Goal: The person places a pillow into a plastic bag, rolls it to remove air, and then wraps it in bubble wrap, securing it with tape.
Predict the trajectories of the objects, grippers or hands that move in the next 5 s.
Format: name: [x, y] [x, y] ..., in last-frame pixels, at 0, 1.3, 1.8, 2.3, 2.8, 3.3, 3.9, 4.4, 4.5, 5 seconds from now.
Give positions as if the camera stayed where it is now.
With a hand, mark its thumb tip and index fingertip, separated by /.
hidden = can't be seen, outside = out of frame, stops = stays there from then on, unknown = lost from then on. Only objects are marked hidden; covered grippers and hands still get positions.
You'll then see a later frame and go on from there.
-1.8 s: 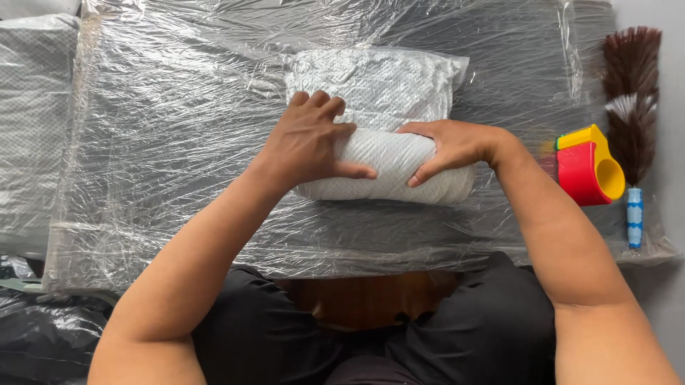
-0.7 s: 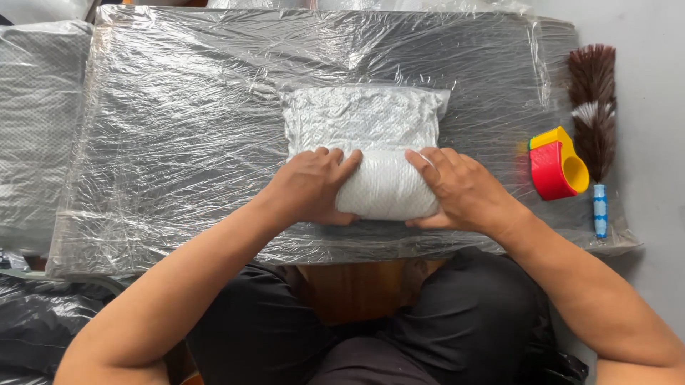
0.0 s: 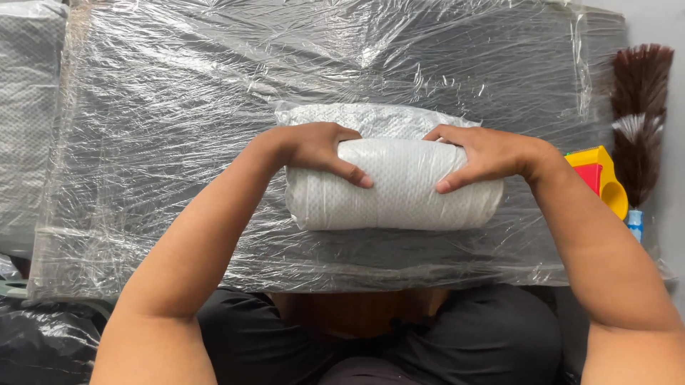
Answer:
white pillow in clear plastic bag: [394, 173] [393, 147] [391, 139] [392, 144] [388, 181] [393, 221] [395, 223] [404, 222] [405, 208] [405, 216]
left hand: [372, 188]/[363, 161] [414, 90]/[368, 96] [407, 77]/[368, 89] [405, 88]/[363, 102] [409, 206]/[371, 112] [387, 282]/[378, 179] [388, 287]/[375, 192] [388, 272]/[385, 199] [391, 255]/[390, 190] [393, 257]/[397, 219]
right hand: [435, 194]/[422, 148] [401, 82]/[408, 98] [392, 73]/[411, 102] [397, 83]/[399, 108] [406, 157]/[421, 132] [388, 271]/[431, 198] [413, 272]/[450, 179] [411, 272]/[451, 198] [410, 257]/[457, 190] [405, 265]/[473, 212]

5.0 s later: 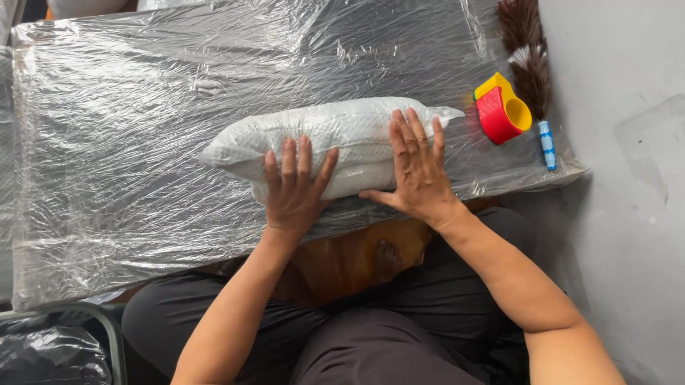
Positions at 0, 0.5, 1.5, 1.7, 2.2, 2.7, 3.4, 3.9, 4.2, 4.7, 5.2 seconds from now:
white pillow in clear plastic bag: [342, 147] [335, 152] [337, 157] [335, 158] [325, 159] [323, 161] [322, 162] [319, 159] [322, 156] [334, 135] [332, 126]
red and yellow tape dispenser: [501, 110] [497, 99] [539, 41] [508, 42] [431, 76] [380, 113] [365, 120] [364, 119] [361, 122] [367, 162] [375, 222]
left hand: [343, 187]/[336, 150] [328, 176]/[339, 164] [336, 176]/[339, 173] [332, 179]/[340, 173] [328, 185]/[335, 174] [330, 187]/[336, 175] [320, 183]/[331, 170] [309, 180]/[316, 153] [310, 172]/[317, 146] [339, 179]/[316, 119] [345, 169]/[314, 102]
right hand: [356, 193]/[389, 123] [494, 88]/[519, 77] [579, 2]/[550, 25] [546, 3]/[558, 42] [431, 38]/[415, 55] [350, 77]/[349, 98] [335, 88]/[335, 110] [339, 101]/[337, 117] [333, 114]/[334, 127] [348, 181]/[343, 186] [363, 252]/[362, 246]

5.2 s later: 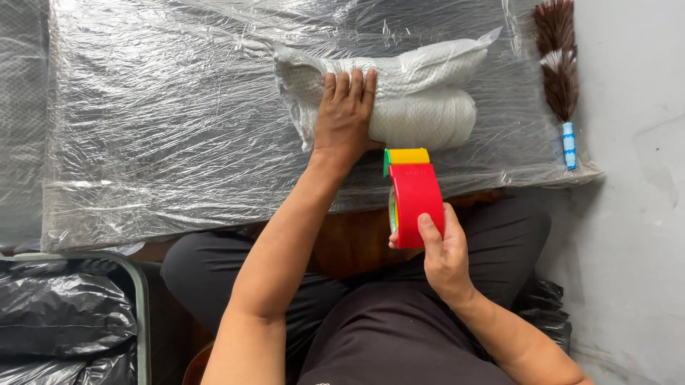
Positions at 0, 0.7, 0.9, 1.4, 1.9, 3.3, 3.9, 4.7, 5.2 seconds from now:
white pillow in clear plastic bag: [383, 98] [391, 121] [400, 132] [398, 135] [398, 138] [391, 119] [394, 120] [391, 127] [376, 114]
red and yellow tape dispenser: [413, 197] [421, 242] [418, 253] [414, 241] [412, 237] [424, 250] [426, 253] [433, 255] [463, 265]
left hand: [387, 144]/[372, 71] [382, 146]/[385, 103] [382, 154]/[394, 130] [400, 204]/[391, 128] [413, 190]/[395, 138] [403, 174]/[384, 92] [400, 174]/[405, 105] [426, 186]/[411, 94] [392, 165]/[419, 90]
right hand: [424, 214]/[415, 212] [432, 262]/[420, 251] [429, 267]/[417, 261] [428, 252]/[413, 254] [424, 238]/[412, 240] [435, 238]/[424, 248] [439, 245]/[425, 252] [445, 250]/[431, 256] [490, 270]/[468, 270]

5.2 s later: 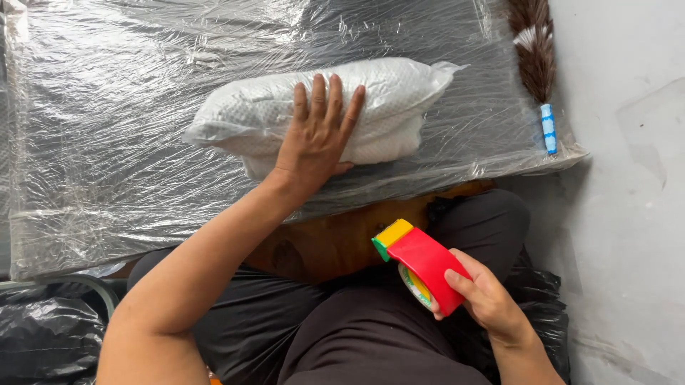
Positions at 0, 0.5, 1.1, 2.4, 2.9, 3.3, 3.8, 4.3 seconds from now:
white pillow in clear plastic bag: [324, 115] [311, 113] [310, 120] [308, 121] [308, 122] [310, 117] stops
red and yellow tape dispenser: [422, 266] [475, 216] [499, 129] [434, 85] [427, 96] [417, 93] [410, 102] [407, 112]
left hand: [351, 166]/[361, 88] [373, 153]/[396, 83] [367, 140]/[402, 111] [370, 138]/[404, 120] [370, 138]/[387, 125] [371, 155]/[381, 104] stops
right hand: [446, 272]/[429, 271] [517, 227]/[481, 214] [552, 121]/[518, 146] [458, 48]/[441, 67] [444, 60]/[432, 78] [436, 71]/[427, 87] [431, 94]/[421, 106] [426, 121]/[413, 117]

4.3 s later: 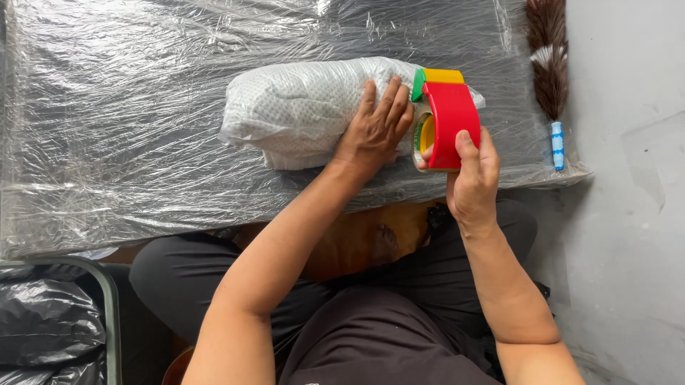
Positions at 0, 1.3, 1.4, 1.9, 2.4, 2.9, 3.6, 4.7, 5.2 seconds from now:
white pillow in clear plastic bag: [337, 112] [334, 94] [338, 94] [336, 100] [339, 120] [339, 119] [332, 102] [327, 85] [334, 86]
red and yellow tape dispenser: [446, 119] [418, 193] [419, 197] [418, 198] [420, 210] [426, 200] [435, 231] [431, 240] [429, 240]
left hand: [390, 155]/[409, 103] [403, 130]/[397, 60] [427, 141]/[397, 72] [414, 151]/[411, 65] [403, 168]/[422, 103] [415, 141]/[424, 101] [404, 151]/[415, 69] [421, 123]/[416, 44] [412, 111]/[394, 19]
right hand: [466, 130]/[450, 125] [428, 208]/[418, 199] [429, 212]/[418, 204] [429, 209]/[417, 200] [430, 211]/[416, 214] [435, 185]/[421, 194] [446, 211]/[431, 223] [450, 228]/[431, 237] [450, 232]/[430, 235]

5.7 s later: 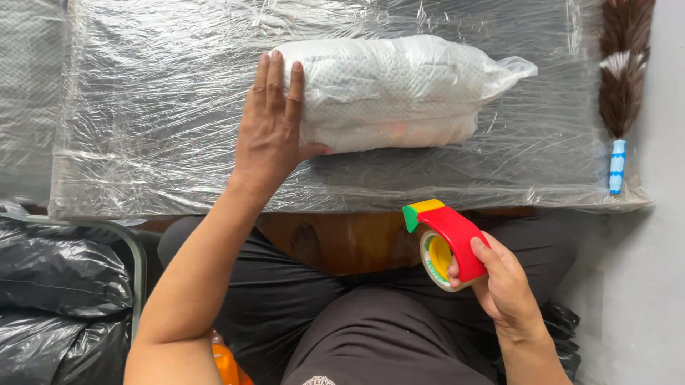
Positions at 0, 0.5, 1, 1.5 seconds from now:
red and yellow tape dispenser: [449, 244] [486, 230] [598, 129] [582, 110]
left hand: [331, 150]/[296, 66] [340, 153]/[299, 87] [346, 156]/[302, 104] [348, 161]/[304, 102]
right hand: [474, 238]/[454, 246] [521, 237]/[492, 234] [582, 147]/[601, 147] [568, 131]/[585, 126]

